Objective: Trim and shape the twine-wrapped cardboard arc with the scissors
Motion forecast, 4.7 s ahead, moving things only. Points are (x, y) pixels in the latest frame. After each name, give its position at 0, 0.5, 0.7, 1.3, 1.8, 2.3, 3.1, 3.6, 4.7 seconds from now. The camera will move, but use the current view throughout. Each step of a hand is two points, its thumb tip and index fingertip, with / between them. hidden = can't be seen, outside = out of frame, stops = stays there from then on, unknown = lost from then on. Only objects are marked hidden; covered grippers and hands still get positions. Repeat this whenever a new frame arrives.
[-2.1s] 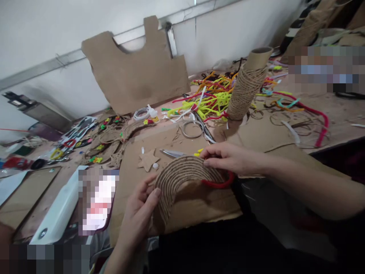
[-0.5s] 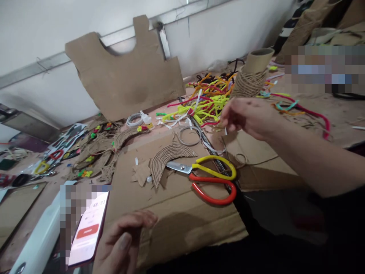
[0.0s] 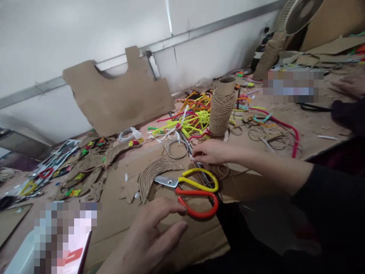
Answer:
left hand: (182, 222)/(188, 212) (165, 181)/(163, 170) (158, 178)/(151, 163) (154, 178)/(152, 164) (152, 177)/(152, 161) (140, 173)/(144, 165) (149, 169)/(146, 171) (141, 163)/(144, 163) (136, 160)/(136, 164)
right hand: (196, 158)/(194, 161) (174, 143)/(174, 145) (177, 142)/(178, 144) (178, 141)/(178, 143) (177, 141)/(177, 143) (177, 142)/(177, 143) (174, 158)/(174, 156) (167, 158)/(172, 161) (168, 160)/(173, 163)

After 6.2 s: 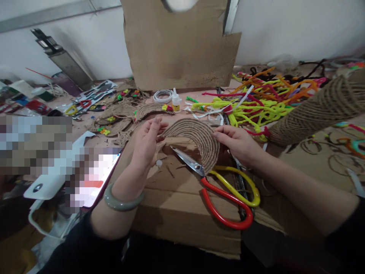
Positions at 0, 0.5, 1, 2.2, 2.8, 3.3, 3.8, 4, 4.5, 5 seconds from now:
twine-wrapped cardboard arc: (198, 133) (194, 134) (199, 153) (196, 154) (188, 170) (162, 225) (167, 230) (167, 234) (171, 241) (172, 233)
scissors with red and yellow handles: (206, 176) (206, 176) (206, 176) (206, 176) (208, 179) (239, 193) (257, 234) (258, 238) (256, 240) (260, 225)
left hand: (161, 119)/(166, 124) (181, 129)/(181, 137) (195, 147)/(190, 156) (185, 135)/(184, 140) (184, 144)/(185, 141) (159, 191)/(161, 174) (162, 197)/(166, 182) (162, 197)/(166, 184) (163, 201)/(166, 189) (165, 199)/(169, 188)
right hand: (211, 135)/(212, 139) (204, 147)/(206, 146) (204, 146)/(206, 151) (203, 148)/(204, 153) (222, 193)/(213, 179) (238, 215)/(228, 177) (255, 252)/(239, 213) (256, 251)/(238, 217) (251, 253)/(236, 224) (252, 243)/(238, 203)

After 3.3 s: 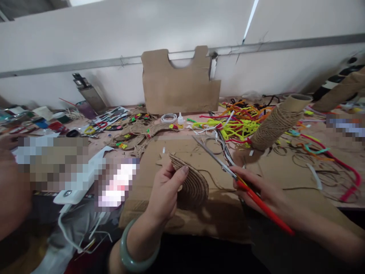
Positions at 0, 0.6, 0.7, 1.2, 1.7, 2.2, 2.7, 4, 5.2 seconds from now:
twine-wrapped cardboard arc: (194, 183) (197, 188) (198, 189) (201, 191) (201, 187) (188, 187) (193, 185) (202, 164) (204, 155)
scissors with red and yellow handles: (236, 177) (251, 200) (251, 202) (251, 205) (252, 195) (216, 165) (220, 164) (231, 163) (231, 163)
left hand: (189, 167)/(188, 160) (190, 173)/(191, 164) (190, 173)/(192, 165) (192, 174)/(192, 168) (193, 171)/(193, 168) (174, 167)/(174, 167) (180, 164)/(178, 164) (197, 171)/(197, 180) (207, 177)/(208, 185)
right hand: (238, 193)/(228, 170) (252, 214)/(238, 193) (253, 214)/(238, 194) (250, 218)/(237, 200) (249, 208)/(237, 187) (219, 172)/(216, 162) (223, 168)/(221, 164) (213, 172)/(219, 180) (215, 168)/(221, 175)

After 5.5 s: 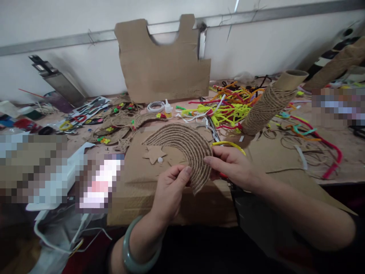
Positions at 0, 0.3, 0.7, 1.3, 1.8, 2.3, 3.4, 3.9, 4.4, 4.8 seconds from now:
twine-wrapped cardboard arc: (189, 142) (190, 140) (191, 134) (196, 132) (204, 132) (201, 156) (208, 156) (205, 159) (206, 155) (206, 153)
left hand: (190, 167)/(194, 175) (192, 170)/(195, 182) (196, 172)/(198, 183) (200, 174)/(204, 185) (205, 178)/(205, 188) (177, 158)/(180, 167) (161, 157)/(172, 165) (178, 160)/(181, 165) (161, 154)/(172, 162) (160, 152)/(173, 161)
right hand: (201, 159)/(208, 168) (201, 161)/(207, 168) (202, 157)/(209, 165) (206, 154)/(209, 163) (206, 161)/(210, 169) (216, 183)/(213, 188) (222, 172)/(224, 181) (219, 173)/(214, 180) (219, 172)/(219, 178) (219, 167)/(217, 174)

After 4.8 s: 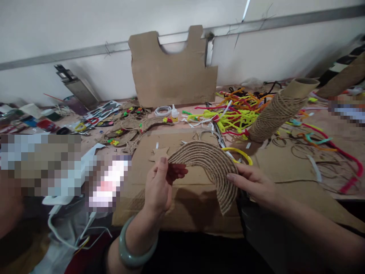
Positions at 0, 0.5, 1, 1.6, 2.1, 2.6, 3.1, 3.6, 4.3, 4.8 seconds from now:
twine-wrapped cardboard arc: (211, 159) (206, 161) (208, 159) (215, 156) (215, 148) (192, 187) (207, 150) (200, 155) (204, 166) (201, 160)
left hand: (166, 157)/(178, 166) (182, 162)/(185, 169) (172, 159)/(175, 165) (173, 158)/(176, 164) (180, 164)/(185, 169) (183, 170)/(184, 170) (165, 170)/(173, 168) (184, 173)/(184, 175) (185, 175)/(184, 175) (179, 170)/(177, 166)
right hand: (224, 175)/(222, 182) (219, 176)/(217, 182) (219, 173)/(220, 180) (228, 167)/(226, 173) (227, 161)/(228, 170) (203, 200)/(200, 188) (227, 160)/(219, 154) (221, 163)/(214, 161) (219, 161)/(220, 169) (221, 165)/(225, 174)

